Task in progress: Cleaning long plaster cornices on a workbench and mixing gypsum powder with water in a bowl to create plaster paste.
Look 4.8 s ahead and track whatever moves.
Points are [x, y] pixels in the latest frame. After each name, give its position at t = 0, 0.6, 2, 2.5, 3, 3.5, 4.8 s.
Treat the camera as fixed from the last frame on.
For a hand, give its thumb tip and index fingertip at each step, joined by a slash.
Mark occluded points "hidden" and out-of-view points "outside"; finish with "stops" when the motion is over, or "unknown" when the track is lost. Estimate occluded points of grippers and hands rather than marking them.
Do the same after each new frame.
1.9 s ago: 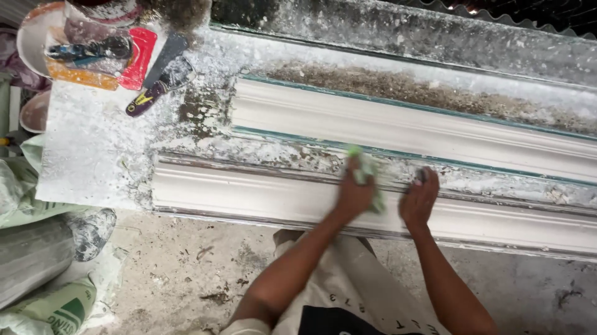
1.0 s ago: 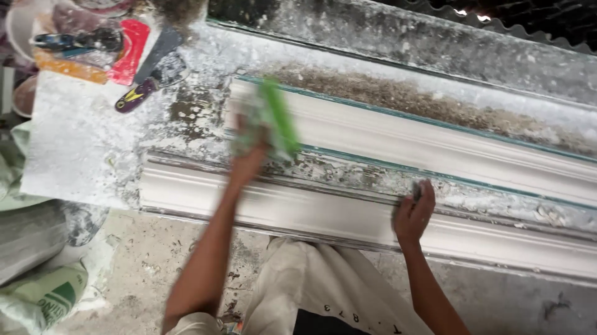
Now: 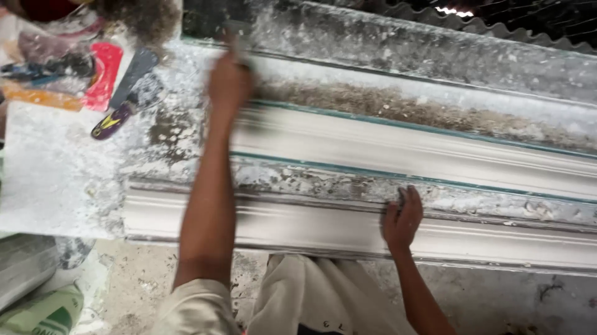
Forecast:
green hand brush: [239, 54] [298, 72] [295, 198] [260, 183] [446, 257] [307, 223] [466, 253]
left hand: [246, 67]/[245, 68] [301, 76]/[291, 61] [335, 188]/[327, 179] [269, 198]/[275, 200] [450, 262]/[445, 225] [323, 243]/[307, 224] [468, 260]/[459, 245]
right hand: [394, 201]/[406, 188] [463, 213]/[474, 198] [494, 231]/[498, 216] [483, 239]/[492, 227] [460, 262]/[471, 255] [459, 280]/[435, 269] [534, 291]/[514, 278]

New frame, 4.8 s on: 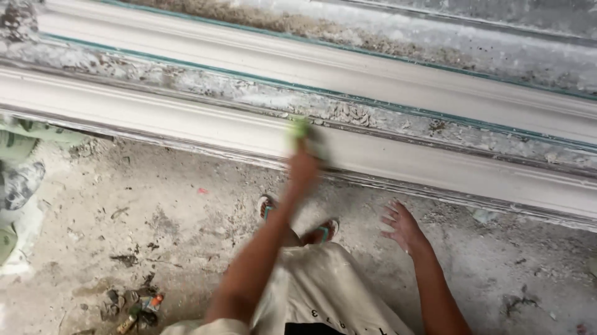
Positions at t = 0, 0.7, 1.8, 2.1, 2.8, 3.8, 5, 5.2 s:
green hand brush: [304, 140] [403, 133] [274, 85] [360, 80] [344, 19] [461, 134] [306, 138] [505, 171]
left hand: [306, 147]/[296, 131] [392, 118]/[377, 97] [265, 85]/[265, 81] [329, 77]/[329, 68] [348, 25]/[341, 6] [461, 149]/[446, 133] [319, 143]/[304, 130] [513, 201]/[514, 158]
right hand: [396, 199]/[395, 200] [424, 131]/[426, 119] [427, 132]/[436, 122] [427, 134]/[437, 125] [468, 155]/[482, 141] [513, 144]/[527, 128] [565, 207]/[547, 217] [543, 212]/[515, 216]

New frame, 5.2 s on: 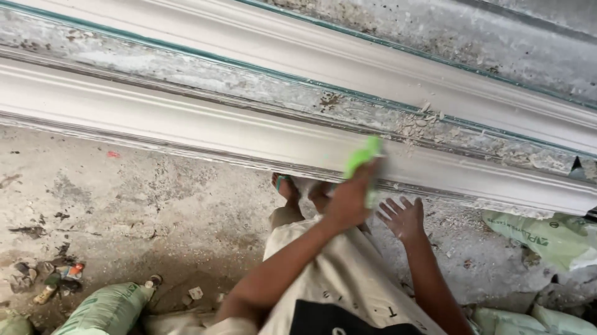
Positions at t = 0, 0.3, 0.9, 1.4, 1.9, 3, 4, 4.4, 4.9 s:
green hand brush: [367, 167] [250, 124] [306, 180] [489, 244] [525, 250] [367, 147] [404, 114] [505, 167] [441, 72]
left hand: [372, 200]/[375, 155] [235, 160]/[237, 147] [297, 203]/[292, 189] [428, 236]/[410, 222] [522, 261]/[523, 247] [372, 145]/[347, 138] [389, 139]/[375, 114] [491, 160]/[487, 131] [442, 78]/[434, 52]
right hand: [419, 198]/[399, 198] [413, 202]/[399, 201] [441, 207]/[425, 204] [489, 217]/[465, 218] [515, 231]/[488, 225] [507, 228]/[495, 224] [526, 176]/[537, 164] [519, 174]/[534, 161] [513, 175]/[530, 163]

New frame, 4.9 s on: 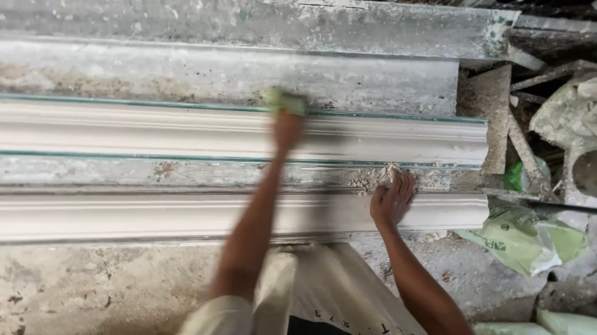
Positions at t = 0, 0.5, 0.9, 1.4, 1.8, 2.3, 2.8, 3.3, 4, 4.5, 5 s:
green hand brush: [285, 102] [212, 112] [397, 139] [487, 183] [303, 204] [403, 203] [439, 262] [276, 266] [377, 240] [380, 219] [360, 181]
left hand: [289, 107]/[271, 87] [231, 98]/[200, 81] [397, 143]/[394, 144] [482, 193]/[471, 165] [316, 201]/[305, 191] [390, 227]/[382, 205] [429, 270]/[427, 247] [291, 272]/[272, 261] [384, 249]/[372, 237] [406, 221]/[382, 202] [387, 195]/[368, 172]
right hand: [382, 184]/[394, 169] [379, 185]/[394, 170] [436, 197]/[446, 177] [497, 169]/[476, 174] [525, 177]/[503, 175] [497, 199]/[490, 190] [442, 236]/[414, 232] [447, 250]/[431, 243] [483, 233]/[464, 227] [472, 207]/[458, 199] [474, 186]/[468, 192]

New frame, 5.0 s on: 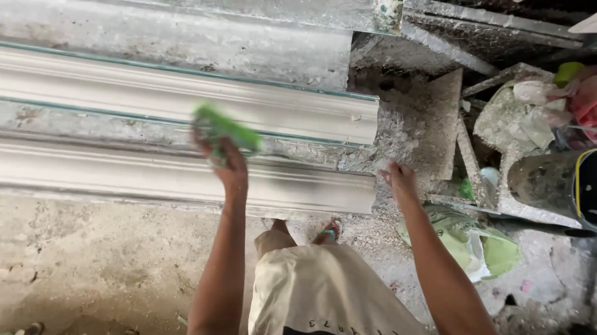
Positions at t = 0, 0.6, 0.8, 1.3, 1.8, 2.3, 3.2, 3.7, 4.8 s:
green hand brush: [224, 132] [230, 91] [342, 116] [257, 93] [290, 79] [294, 87] [233, 194] [140, 287] outside
left hand: [253, 148]/[241, 125] [247, 97]/[230, 84] [345, 121]/[326, 100] [263, 86]/[256, 85] [297, 67]/[276, 60] [291, 89]/[270, 79] [230, 194]/[238, 196] [128, 294]/[132, 291] outside
right hand: [389, 161]/[387, 169] [404, 134]/[404, 136] [391, 124]/[386, 125] [403, 122]/[406, 121] [419, 129]/[423, 121] [441, 147]/[440, 141] [305, 143]/[274, 158] [164, 223]/[165, 216] outside

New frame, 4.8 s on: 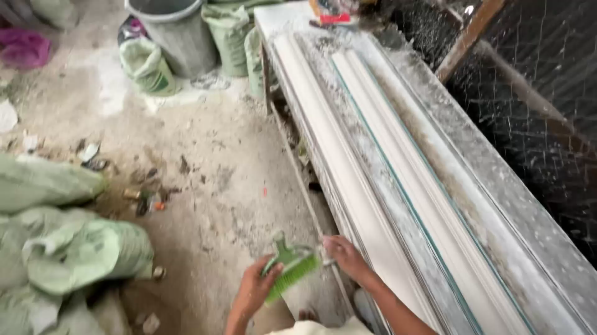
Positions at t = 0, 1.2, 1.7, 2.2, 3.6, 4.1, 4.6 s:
green hand brush: [290, 267] outside outside hidden hidden hidden hidden
long white cornice in grey-edged mould: [345, 191] [345, 191] [345, 191] [345, 191] [354, 186] [358, 187] [369, 154]
left hand: [279, 264]/[275, 257] outside outside [374, 64]/[382, 67] unknown
right hand: [327, 245]/[327, 238] outside outside [404, 70]/[389, 61] [340, 126]/[337, 145] [345, 126]/[335, 144] [357, 120]/[345, 126]

